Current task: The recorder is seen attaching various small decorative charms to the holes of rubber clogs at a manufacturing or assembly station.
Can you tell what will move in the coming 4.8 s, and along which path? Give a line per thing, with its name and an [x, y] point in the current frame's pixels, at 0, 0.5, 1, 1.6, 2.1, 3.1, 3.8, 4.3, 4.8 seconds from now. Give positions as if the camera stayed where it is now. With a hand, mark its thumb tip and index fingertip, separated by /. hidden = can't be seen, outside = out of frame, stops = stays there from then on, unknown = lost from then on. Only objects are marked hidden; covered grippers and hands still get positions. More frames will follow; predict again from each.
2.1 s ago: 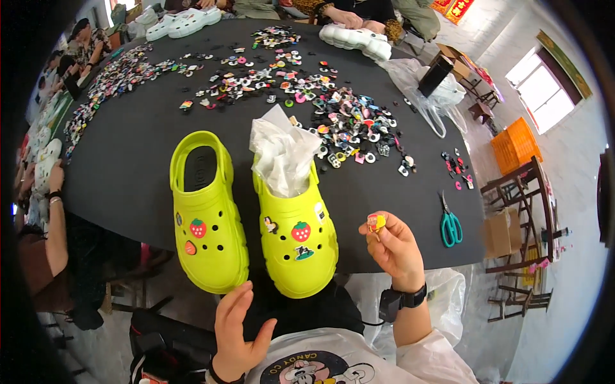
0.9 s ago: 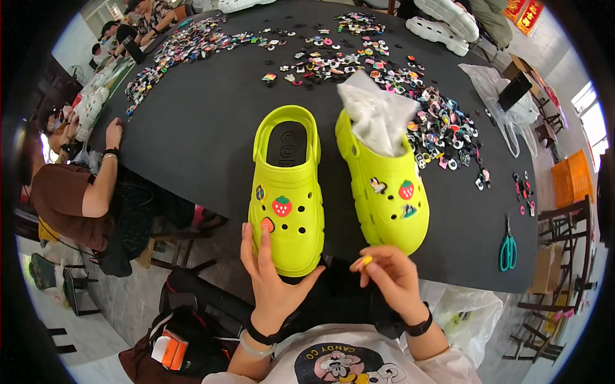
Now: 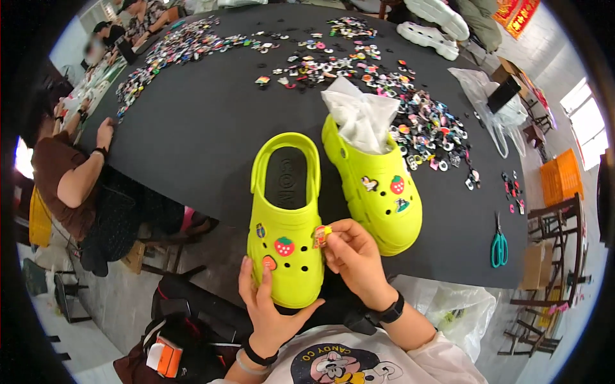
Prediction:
yellow and orange charm: [321, 235] [312, 239] [298, 241] [307, 246] [449, 196] hidden hidden hidden hidden
black and white charm: hidden hidden hidden hidden hidden [432, 216] [322, 232] [321, 236] [315, 239]
left hand: [316, 301]/[265, 265] [315, 301]/[255, 258] [308, 302]/[256, 263] [310, 296]/[257, 258] [308, 297]/[256, 257] [311, 295]/[256, 253] [322, 294]/[264, 255] [323, 297]/[264, 257] [321, 298]/[263, 260]
right hand: [329, 237]/[326, 230] [319, 238]/[316, 230] [304, 244]/[305, 237] [305, 258]/[314, 244] [450, 199]/[455, 195] [433, 221]/[429, 204] [326, 235]/[324, 230] [320, 239]/[322, 234] [305, 237]/[316, 206]

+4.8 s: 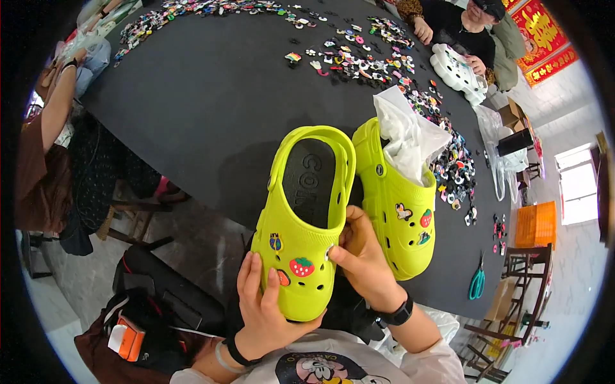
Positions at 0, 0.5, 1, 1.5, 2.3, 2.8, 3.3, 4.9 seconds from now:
lime green clog: [303, 227] [305, 219] [293, 217] [304, 223] [323, 186] [285, 168] [171, 109] [137, 62]
lime green clog stuffed with paper: [399, 197] [399, 197] [399, 197] [399, 197] [399, 197] [356, 189] [256, 133] [165, 56]
black and white charm: [331, 252] [326, 236] [313, 236] [324, 217] [340, 186] [304, 171] hidden hidden
left hand: [318, 309]/[275, 270] [314, 299]/[273, 262] [305, 297]/[261, 261] [315, 296]/[276, 264] [322, 266]/[280, 217] [279, 243]/[235, 190] [244, 203]/[211, 151] [262, 152]/[259, 104]
right hand: [324, 250]/[335, 214] [327, 241]/[336, 231] [317, 272]/[320, 247] [329, 267]/[324, 243] [440, 251]/[458, 223] [356, 268]/[387, 220] [274, 212]/[278, 166] unknown

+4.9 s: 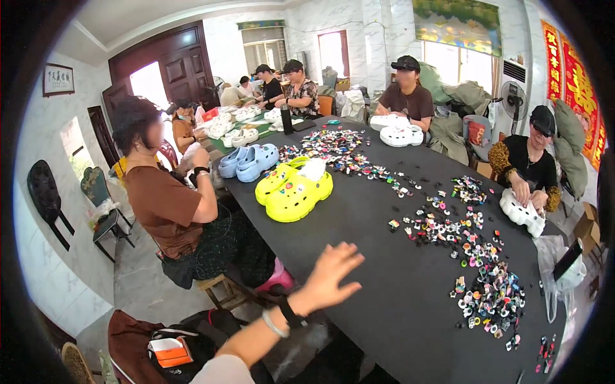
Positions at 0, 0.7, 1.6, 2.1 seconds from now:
left hand: [357, 285]/[361, 257] [385, 328]/[390, 310] [378, 318]/[382, 300] [380, 320]/[382, 302]

